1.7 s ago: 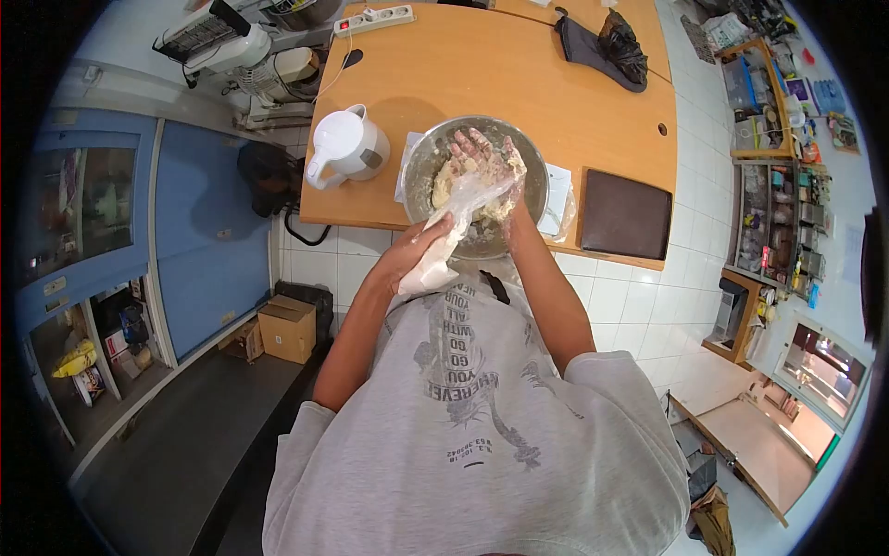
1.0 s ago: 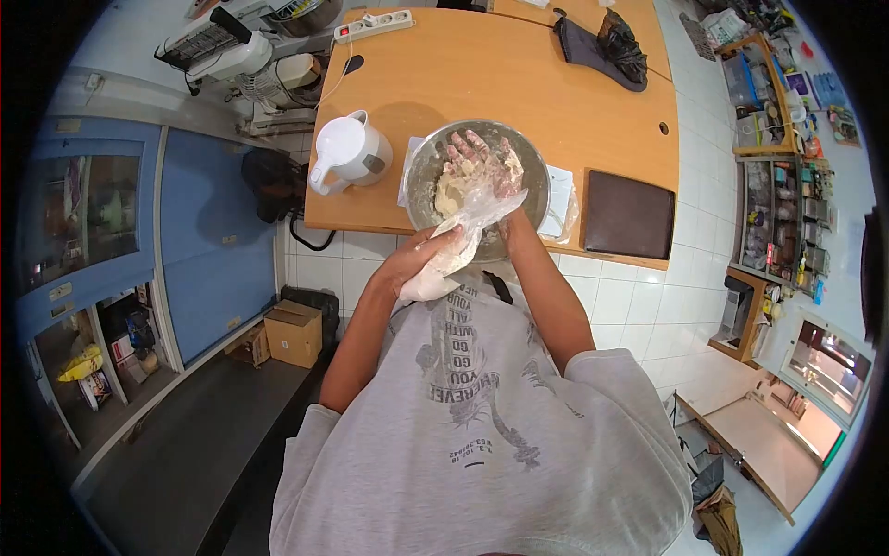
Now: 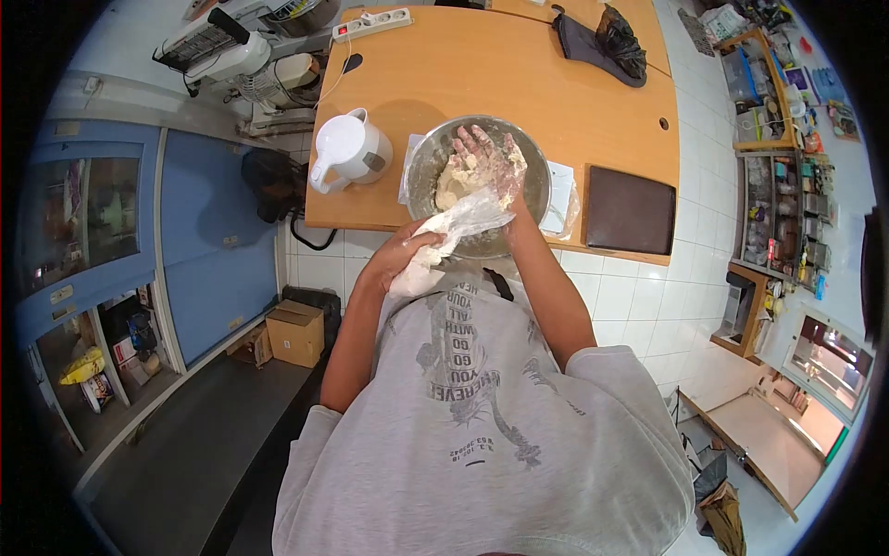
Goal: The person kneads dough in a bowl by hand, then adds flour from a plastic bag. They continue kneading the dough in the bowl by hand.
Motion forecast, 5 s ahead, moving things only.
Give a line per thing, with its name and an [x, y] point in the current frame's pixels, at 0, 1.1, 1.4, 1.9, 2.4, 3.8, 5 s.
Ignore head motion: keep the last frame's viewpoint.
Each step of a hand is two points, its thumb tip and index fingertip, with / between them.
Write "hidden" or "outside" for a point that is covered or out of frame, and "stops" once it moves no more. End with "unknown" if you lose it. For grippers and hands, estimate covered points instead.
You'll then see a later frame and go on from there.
clear plastic bag of flour: [436, 240] [427, 228] [429, 227] [434, 226] [430, 233] [407, 234] [409, 227]
left hand: [444, 230]/[450, 220] [431, 212]/[435, 214] [428, 213]/[431, 219] [438, 210]/[438, 213] [429, 215]/[433, 221] [406, 227]/[411, 215] [405, 215]/[412, 207]
right hand: [511, 134]/[474, 126] [520, 135]/[485, 126] [525, 136]/[492, 126] [531, 135]/[501, 127] [533, 135]/[504, 127] [445, 177]/[441, 145] [470, 213]/[472, 200]

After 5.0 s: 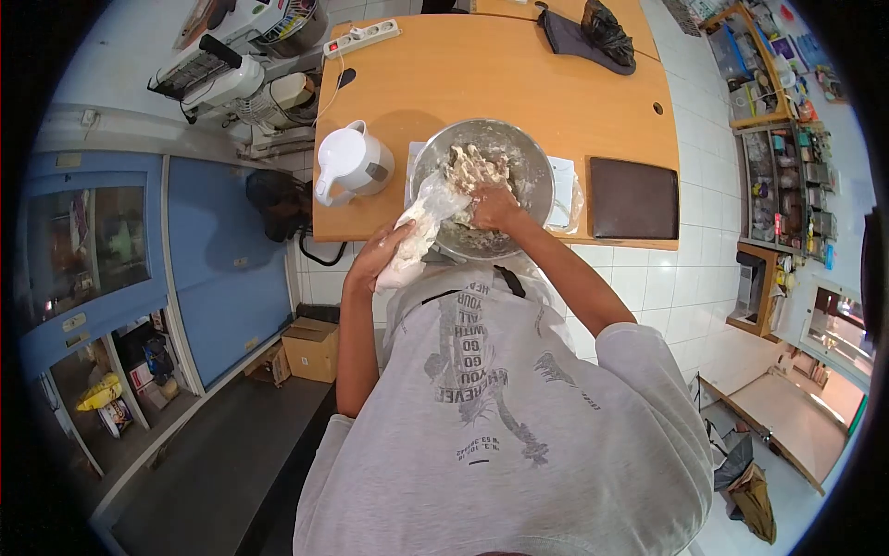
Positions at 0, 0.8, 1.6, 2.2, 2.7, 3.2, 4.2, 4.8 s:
clear plastic bag of flour: [418, 232] [434, 218] [448, 216] [432, 216] [429, 222] [430, 236] [429, 237] [410, 222]
left hand: [413, 220]/[419, 212] [430, 205]/[438, 205] [450, 213]/[452, 204] [431, 207]/[435, 200] [428, 218]/[432, 211] [424, 227]/[430, 223] [421, 228]/[425, 222] [402, 214]/[411, 206]
right hand: [477, 214]/[477, 201] [478, 212]/[474, 200] [458, 208]/[450, 185] [472, 220]/[467, 205] [473, 208]/[479, 200] [469, 203]/[463, 171] [464, 194]/[455, 166] [458, 202]/[451, 180]

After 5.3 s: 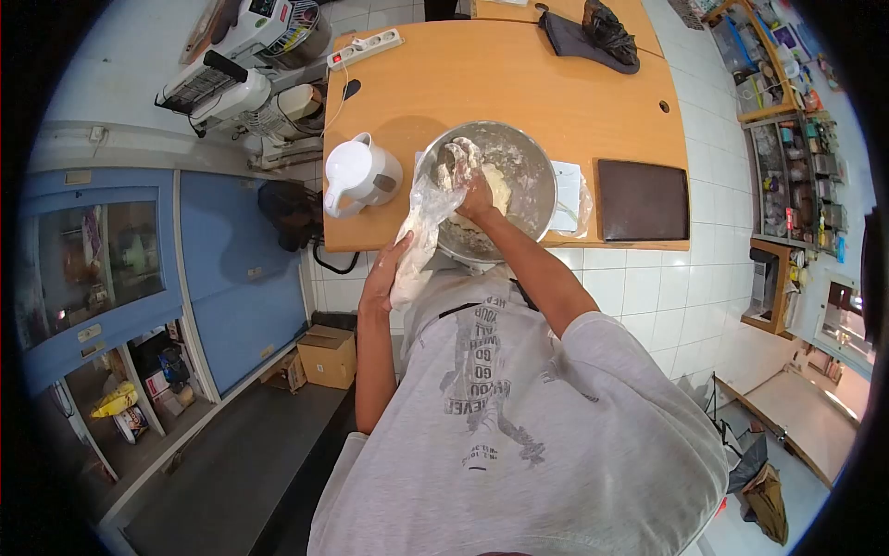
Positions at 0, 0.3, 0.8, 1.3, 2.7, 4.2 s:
clear plastic bag of flour: [421, 238] [419, 239] [427, 246] [426, 230] [433, 237] [433, 177]
lump of dough: [485, 189] [484, 189] [477, 189] [478, 186] [471, 201] [476, 192]
left hand: [409, 230]/[418, 222] [408, 235]/[416, 226] [419, 238]/[423, 228] [420, 221]/[426, 209] [420, 225]/[425, 215] [444, 175]/[443, 165]
right hand: [440, 181]/[450, 148] [435, 178]/[446, 140] [466, 203]/[459, 165] [471, 213]/[471, 194] [463, 164]/[455, 162] [489, 176]/[481, 136]

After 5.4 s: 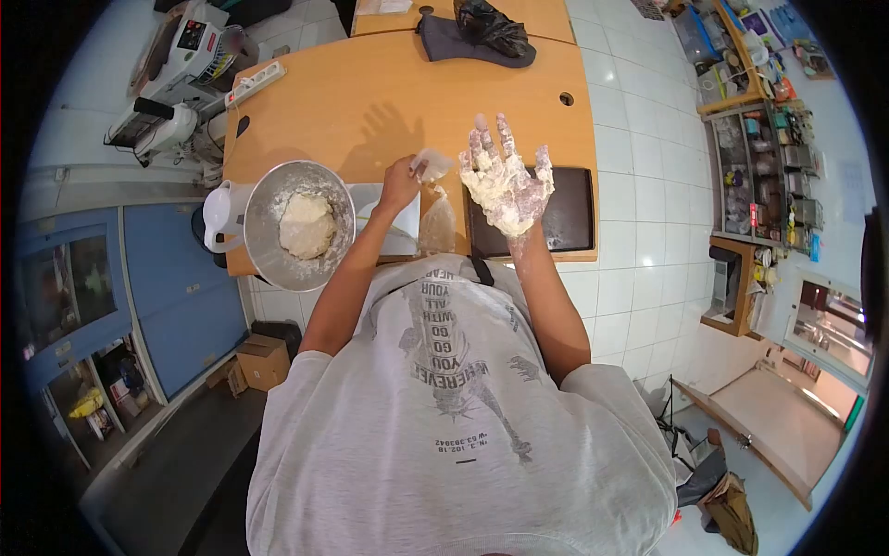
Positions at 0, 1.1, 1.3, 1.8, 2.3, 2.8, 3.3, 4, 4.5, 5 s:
clear plastic bag of flour: [436, 208] [495, 155] stops
lump of dough: [307, 225] [307, 225] [307, 225] [307, 225] [356, 194] [364, 194] [343, 206] [354, 202] [339, 202] [347, 204]
steel mixing bowl: [300, 225] [300, 225] [300, 225] [300, 225] [300, 225] [344, 199] [341, 201] [337, 202] stops
left hand: [426, 159]/[420, 154] [416, 207]/[421, 197] [432, 210]/[438, 196] [381, 197]/[379, 188] [296, 219]/[304, 206] [288, 215]/[277, 185] [282, 215]/[271, 184] stops
right hand: [547, 142]/[501, 114] [482, 119]/[424, 117] [479, 115]/[419, 125] [411, 125]/[363, 140] [331, 174]/[326, 172] [322, 221]/[318, 194] [327, 206]/[324, 172] [326, 219]/[326, 180] [319, 234]/[306, 195] [326, 213]/[320, 178]

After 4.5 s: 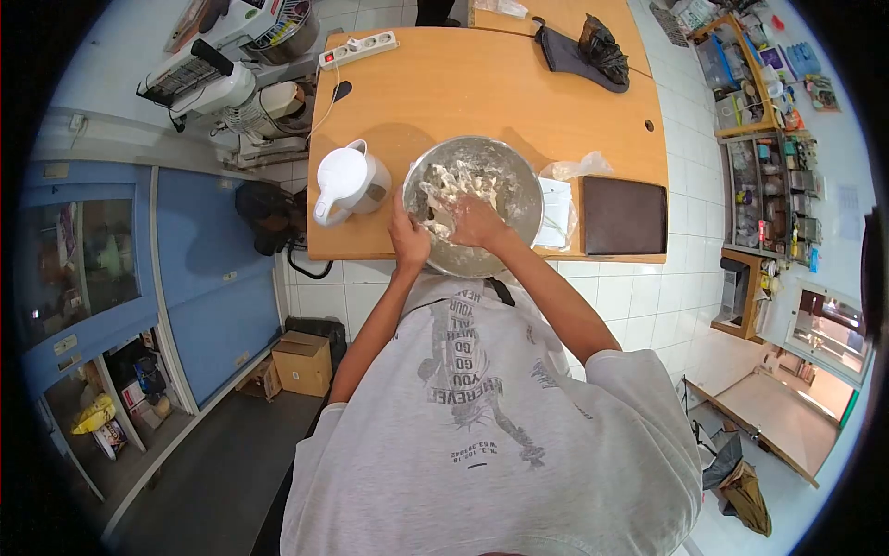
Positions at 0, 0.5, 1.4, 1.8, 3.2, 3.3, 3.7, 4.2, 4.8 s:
lump of dough: [460, 203] [459, 204] [453, 211] [455, 210] [455, 217] [454, 219] [452, 217] [456, 214] [448, 216]
left hand: [411, 212]/[403, 179] [410, 208]/[406, 178] [408, 219]/[401, 183] [406, 216]/[398, 183] [405, 221]/[393, 197] [405, 222]/[392, 197] [403, 224]/[394, 198] [403, 230]/[392, 199] [400, 222]/[388, 198]
right hand: [448, 233]/[434, 191] [446, 213]/[442, 177] [448, 234]/[433, 198] [444, 197]/[436, 178] [466, 221]/[447, 181] [462, 224]/[445, 184] [455, 222]/[440, 188] [462, 244]/[459, 228] [454, 217]/[449, 191]

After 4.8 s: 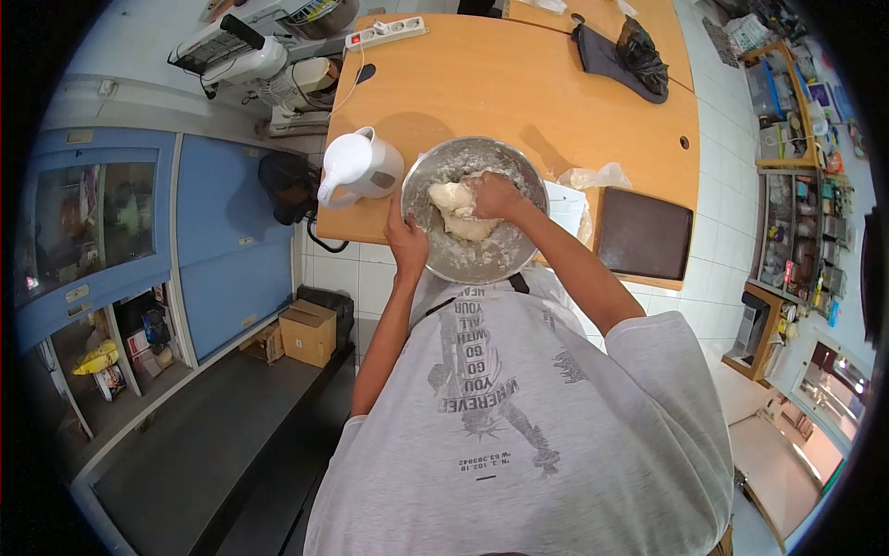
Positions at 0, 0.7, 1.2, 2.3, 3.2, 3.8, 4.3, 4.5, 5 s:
right hand: [470, 210]/[469, 182] [472, 235]/[477, 212] [445, 222]/[432, 191] [416, 199]/[412, 176] [441, 217]/[435, 178] [444, 206]/[440, 178] [442, 223]/[438, 198] [454, 234]/[444, 207] [447, 226]/[438, 198]

